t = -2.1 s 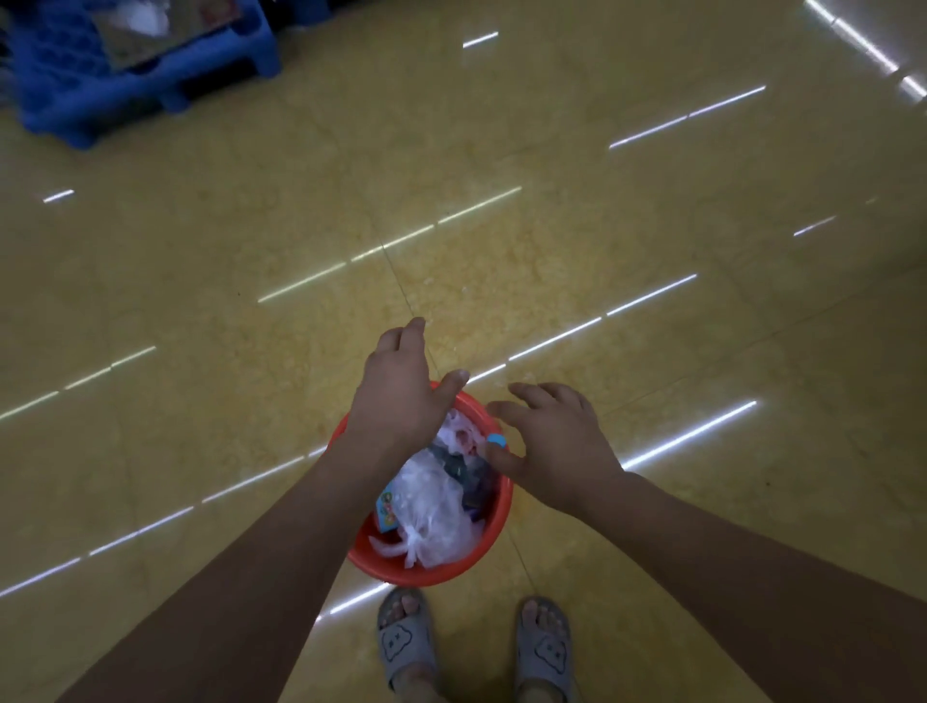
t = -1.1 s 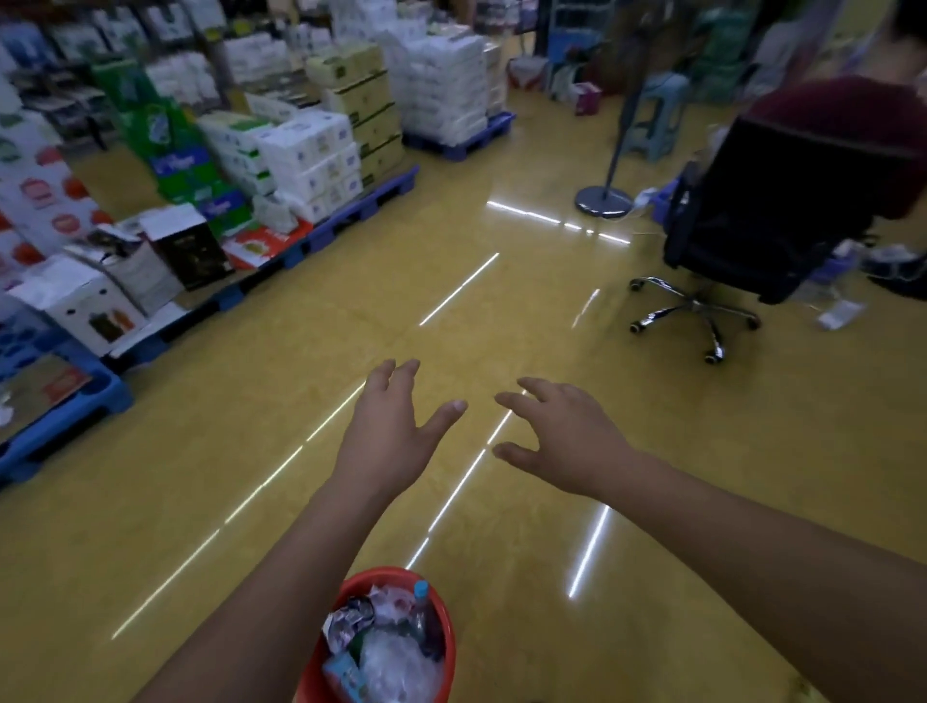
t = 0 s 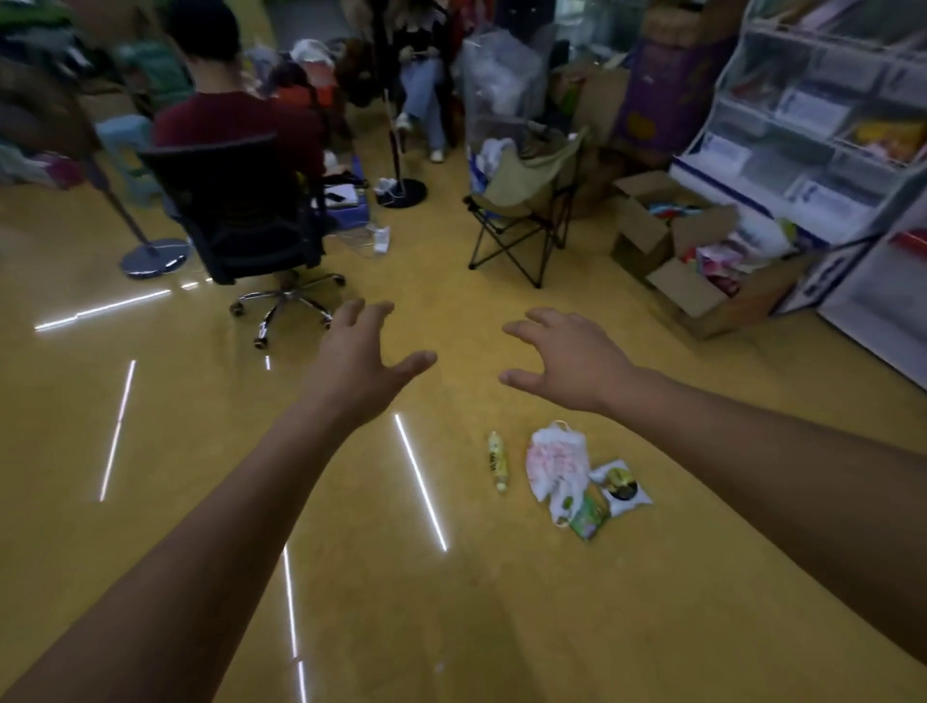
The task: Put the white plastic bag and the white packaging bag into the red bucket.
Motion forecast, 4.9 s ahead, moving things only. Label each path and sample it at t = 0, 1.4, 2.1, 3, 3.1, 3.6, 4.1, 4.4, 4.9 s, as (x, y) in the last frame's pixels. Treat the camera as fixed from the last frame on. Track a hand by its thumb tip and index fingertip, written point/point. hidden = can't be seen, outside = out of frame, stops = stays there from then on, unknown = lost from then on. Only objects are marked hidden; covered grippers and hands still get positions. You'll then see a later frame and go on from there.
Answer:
white plastic bag with red print: (558, 468) (558, 468) (558, 468) (558, 468) (558, 468) (564, 465) (586, 421) (599, 383) (573, 317)
white snack bag with yellow and black label: (620, 487) (620, 487) (620, 487) (620, 487) (620, 487) (623, 485) (648, 450) (662, 412) (648, 329)
left hand: (432, 354)/(386, 302) (651, 325)/(620, 294) (619, 383)/(593, 361) (588, 475)/(571, 438) (585, 477)/(568, 443) (560, 454)/(562, 452) (584, 417)/(585, 415) (595, 379)/(598, 377) (567, 318)/(574, 312)
right hand: (499, 375)/(504, 323) (722, 360)/(729, 333) (668, 402)/(677, 381) (610, 493)/(618, 459) (604, 494)/(615, 460) (611, 495)/(617, 463) (635, 458)/(639, 425) (645, 420)/(652, 383) (635, 340)/(637, 296)

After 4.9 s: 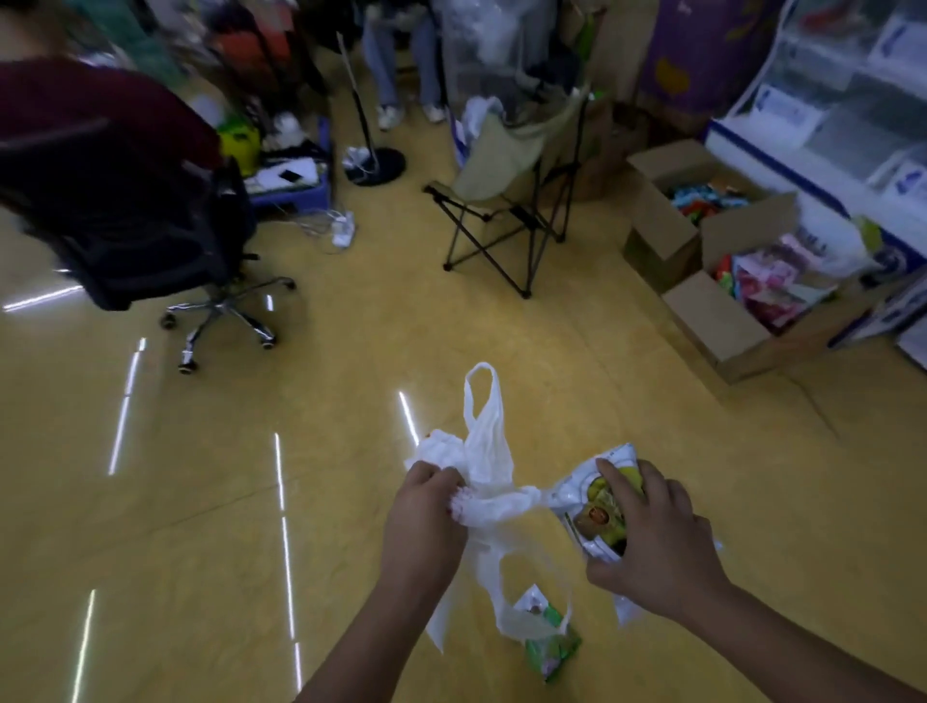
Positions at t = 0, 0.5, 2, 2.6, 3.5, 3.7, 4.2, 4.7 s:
white plastic bag with red print: (475, 500) (320, 584) hidden hidden outside outside outside outside
white snack bag with yellow and black label: (616, 522) (500, 506) outside outside outside outside outside outside
left hand: (455, 515)/(469, 505) (285, 647)/(299, 612) unknown
right hand: (583, 557)/(600, 456) (489, 587)/(459, 442) outside unknown

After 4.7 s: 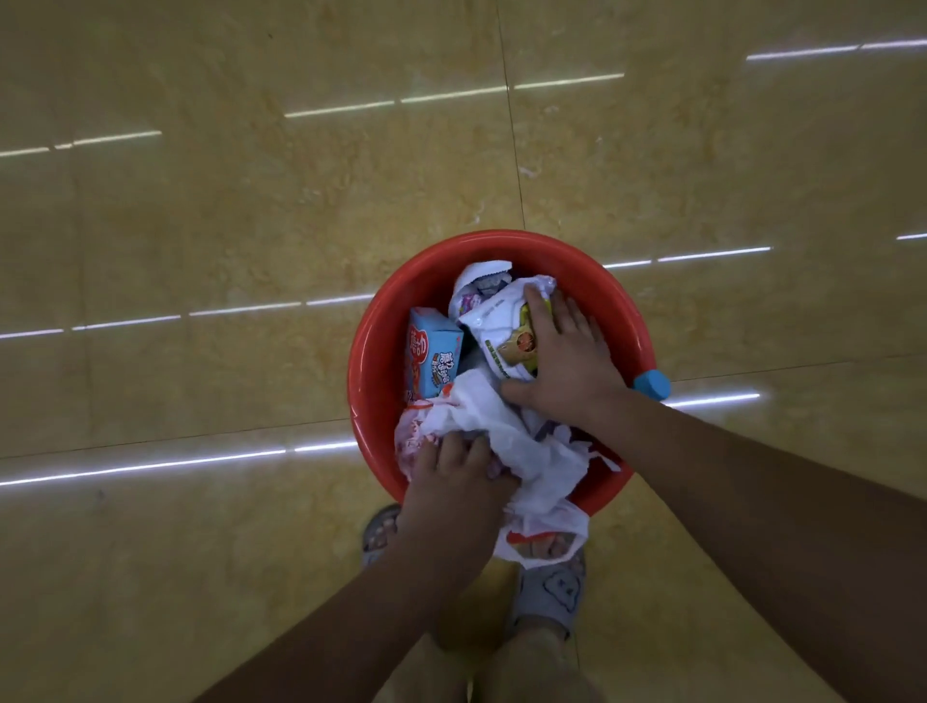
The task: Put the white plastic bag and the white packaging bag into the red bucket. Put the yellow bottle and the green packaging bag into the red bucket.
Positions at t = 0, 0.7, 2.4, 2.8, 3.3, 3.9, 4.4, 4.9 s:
white plastic bag with red print: (485, 442) (473, 457) (459, 428) (504, 462) stops
white snack bag with yellow and black label: (521, 333) (527, 341) (545, 337) (562, 350) stops
left hand: (495, 533)/(505, 488) (484, 499)/(486, 475) (479, 546)/(464, 521) (501, 522)/(490, 528) outside/(842, 322) unknown
right hand: (497, 385)/(531, 282) (508, 377)/(556, 293) (552, 369)/(545, 328) (611, 358)/(600, 307) outside unknown

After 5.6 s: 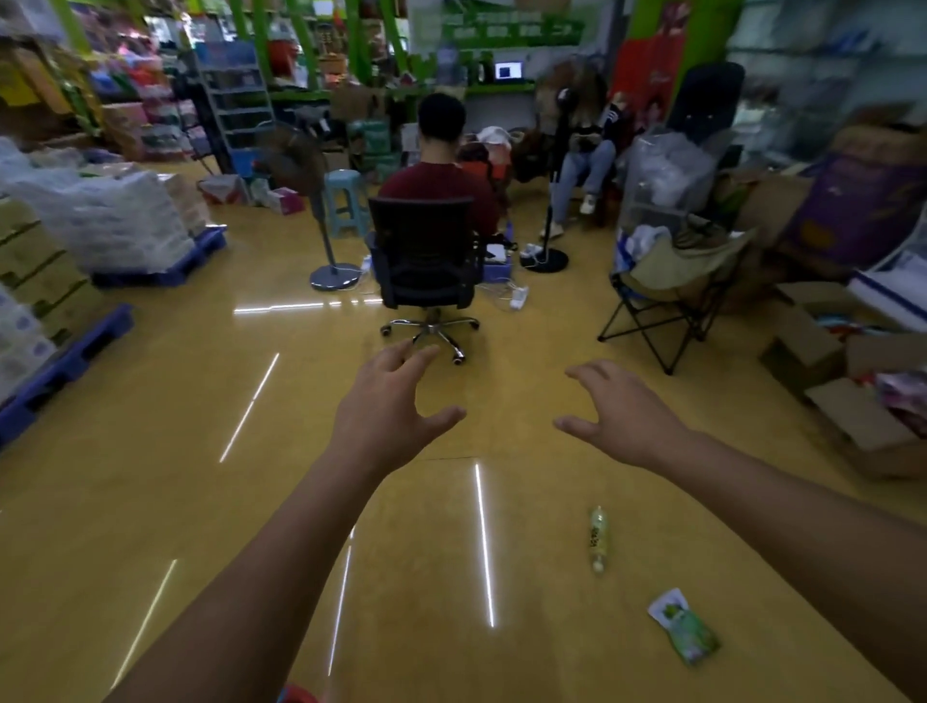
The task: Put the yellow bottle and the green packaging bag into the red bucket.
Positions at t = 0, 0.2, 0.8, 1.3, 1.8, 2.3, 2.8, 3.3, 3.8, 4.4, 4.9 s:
yellow drink bottle: (598, 538) (598, 538) (598, 538) (598, 538) (598, 538) (598, 538) (598, 538) (598, 538) (598, 538) (608, 541) (651, 508)
green and white snack bag: (684, 626) (684, 626) (684, 626) (684, 626) (684, 626) (684, 626) (684, 626) (684, 626) (684, 626) (679, 612) (696, 559)
left hand: (463, 409)/(436, 340) (548, 421)/(521, 351) (778, 476)/(742, 399) (839, 501)/(806, 425) (801, 457)/(774, 404) (768, 446)/(746, 407) (729, 477)/(707, 447) (673, 536)/(656, 514) (629, 569)/(620, 542) (625, 572)/(624, 559) (665, 538)/(668, 526)
right hand: (552, 418)/(566, 366) (646, 431)/(657, 378) (901, 519)/(910, 466) outside (894, 529)/(907, 496) (824, 490)/(838, 471) (774, 522)/(781, 504) (722, 580)/(723, 556) (673, 639)/(679, 593) (691, 629)/(681, 605) (718, 574)/(698, 550)

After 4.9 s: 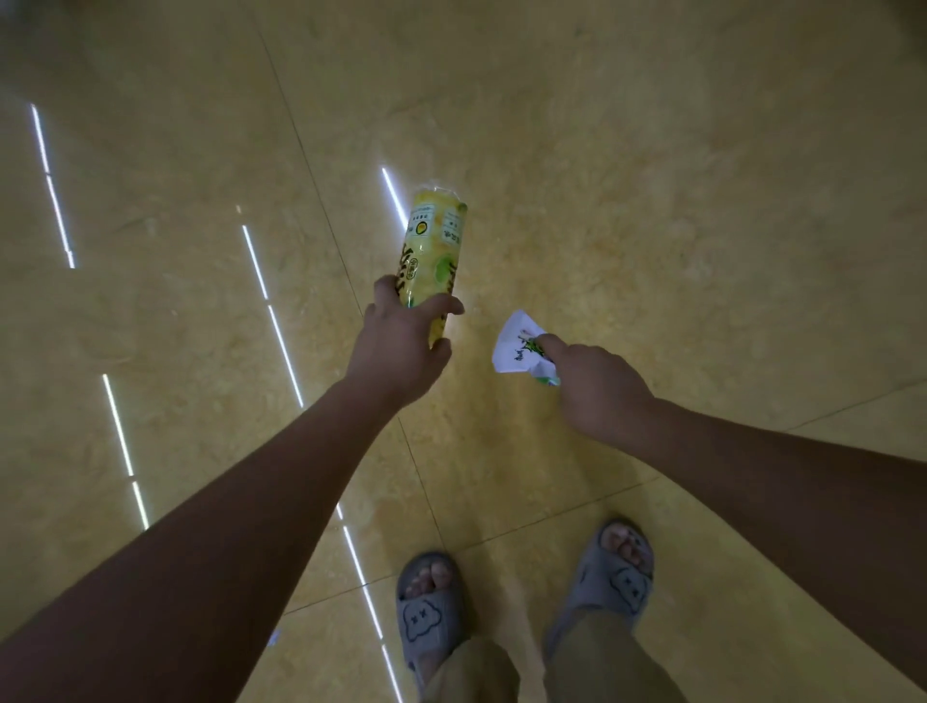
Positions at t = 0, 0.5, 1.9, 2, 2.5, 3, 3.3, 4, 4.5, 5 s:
yellow drink bottle: (430, 261) (376, 106) hidden hidden hidden hidden hidden hidden hidden hidden
green and white snack bag: (530, 352) (553, 236) hidden hidden hidden hidden hidden hidden hidden hidden
left hand: (445, 343)/(457, 307) (412, 264)/(435, 182) unknown
right hand: (569, 386)/(536, 335) (637, 277)/(570, 210) unknown

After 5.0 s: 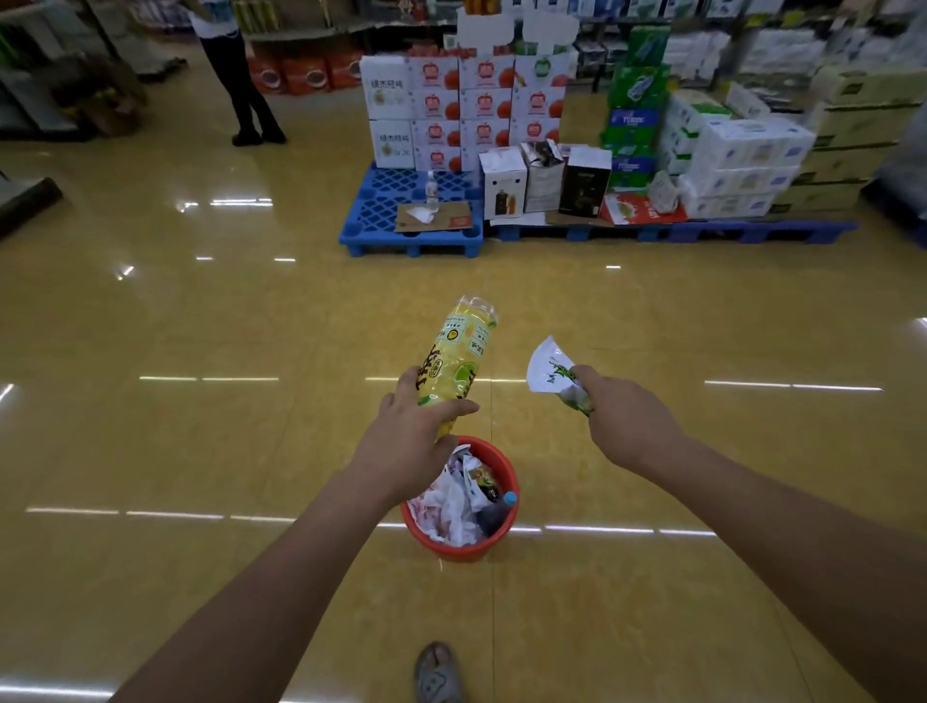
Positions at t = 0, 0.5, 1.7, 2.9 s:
yellow drink bottle: (455, 359) (407, 359) (439, 480) (460, 491)
green and white snack bag: (559, 375) (493, 365) (451, 439) (475, 458)
left hand: (456, 434)/(475, 401) (407, 413)/(422, 387) (453, 510)/(456, 497) (466, 526)/(474, 517)
right hand: (607, 408)/(574, 368) (524, 386)/(504, 360) (472, 446)/(454, 431) (485, 486)/(480, 458)

